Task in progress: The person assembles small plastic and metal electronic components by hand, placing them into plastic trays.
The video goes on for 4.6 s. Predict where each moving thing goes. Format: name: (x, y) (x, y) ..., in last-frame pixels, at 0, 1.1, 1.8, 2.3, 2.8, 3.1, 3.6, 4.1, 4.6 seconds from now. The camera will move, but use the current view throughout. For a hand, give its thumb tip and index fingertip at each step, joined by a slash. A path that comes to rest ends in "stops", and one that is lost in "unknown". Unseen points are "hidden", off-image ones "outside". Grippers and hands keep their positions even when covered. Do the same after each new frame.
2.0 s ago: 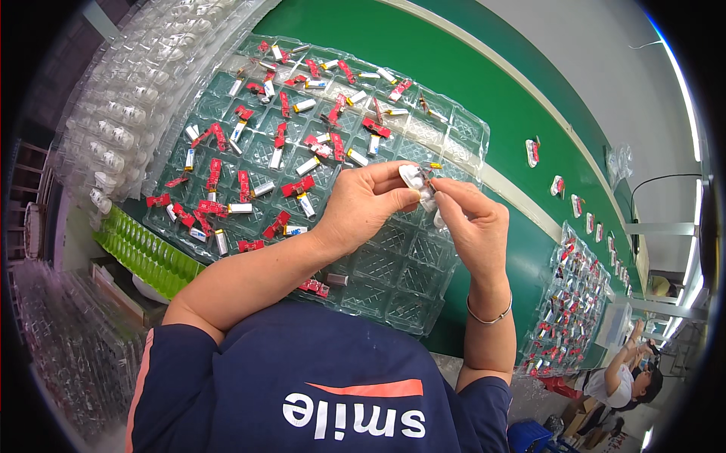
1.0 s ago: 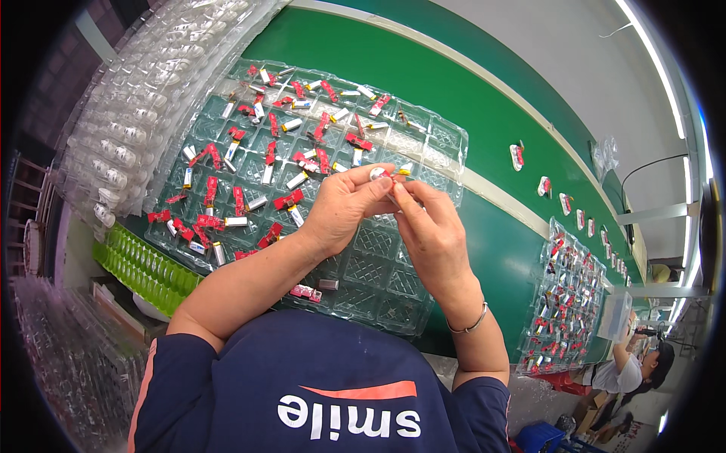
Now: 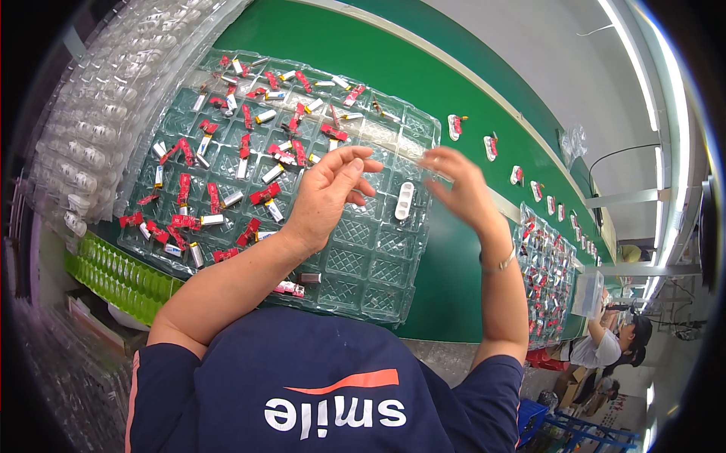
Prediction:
white plastic housing: (404, 200) (373, 175) (376, 174) (388, 187) (387, 187) (387, 189) (385, 189) (387, 193) (397, 228)
red circuit board with battery: (381, 110) (383, 110) (416, 166) (413, 181) (402, 186) (397, 184) (397, 185) (397, 191) (399, 254)
left hand: (355, 162)/(369, 153) (374, 173)/(377, 171) (370, 172)/(383, 170) (379, 185)/(393, 177) (381, 198)/(383, 180) (383, 205)/(383, 182) (382, 205)/(384, 182) (384, 204)/(387, 184) (390, 226)/(406, 228)
right hand: (431, 186)/(422, 163) (402, 108)/(405, 107) (420, 178)/(420, 175) (413, 201)/(416, 184) (404, 206)/(406, 192) (405, 208)/(407, 194) (404, 208)/(407, 196) (409, 207)/(411, 195) (414, 223)/(413, 210)

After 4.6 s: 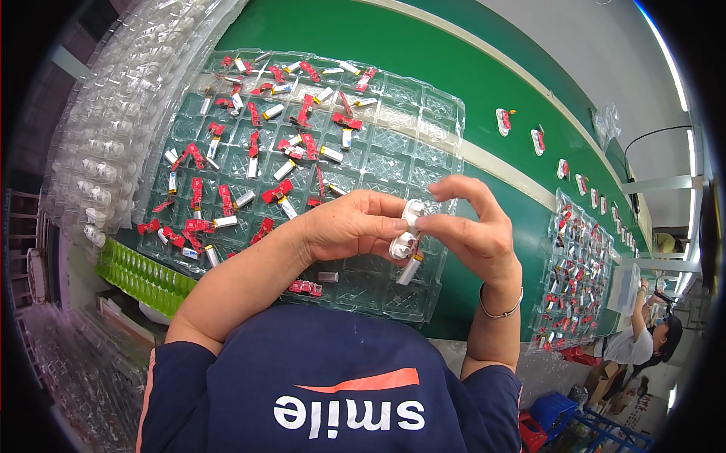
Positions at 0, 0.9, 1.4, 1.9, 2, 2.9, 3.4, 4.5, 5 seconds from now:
white plastic housing: (407, 229) (396, 185) (394, 182) (483, 91) (476, 92) (483, 111) stops
red circuit board with battery: (412, 256) (410, 183) (405, 179) (491, 94) (483, 93) (490, 108) stops
red circuit board with battery: (323, 185) (323, 185) (323, 185) (323, 185) (326, 184) (348, 176) (393, 166) (391, 181) (379, 176)
left hand: (407, 222)/(427, 222) (398, 195)/(404, 177) (399, 192)/(403, 173) (394, 184)/(397, 161) (389, 179)/(393, 158) (327, 130)/(324, 116) (389, 171)/(395, 152) (390, 178)/(375, 167) (386, 184)/(374, 168)
right hand: (434, 218)/(431, 204) (425, 203)/(424, 185) (410, 209)/(415, 186) (480, 102)/(489, 93) (476, 100)/(481, 91) (356, 188)/(360, 182) (412, 180)/(405, 174) (396, 202)/(416, 174) (394, 202)/(399, 187)

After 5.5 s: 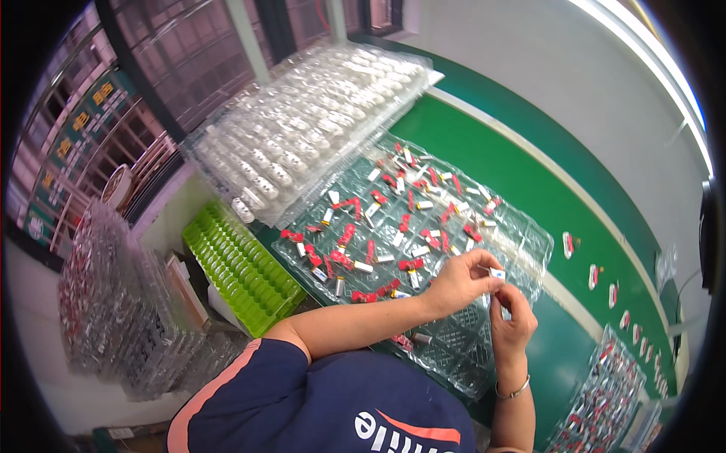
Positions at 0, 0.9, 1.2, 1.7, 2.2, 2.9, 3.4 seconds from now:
white plastic housing: hidden (254, 169) (250, 169) (277, 141) (468, 262) (479, 276) (479, 279)
left hand: (498, 281)/(499, 267) (241, 178)/(253, 163) (242, 178)/(249, 162) (278, 152)/(281, 136) (459, 266)/(473, 252) (481, 282)/(486, 266) (480, 285)/(484, 271)
right hand: (493, 294)/(501, 287) (508, 285)/(501, 279) (506, 284)/(500, 278) (504, 288)/(496, 281) (510, 284)/(510, 270) (496, 290)/(496, 278) (493, 293)/(492, 280)

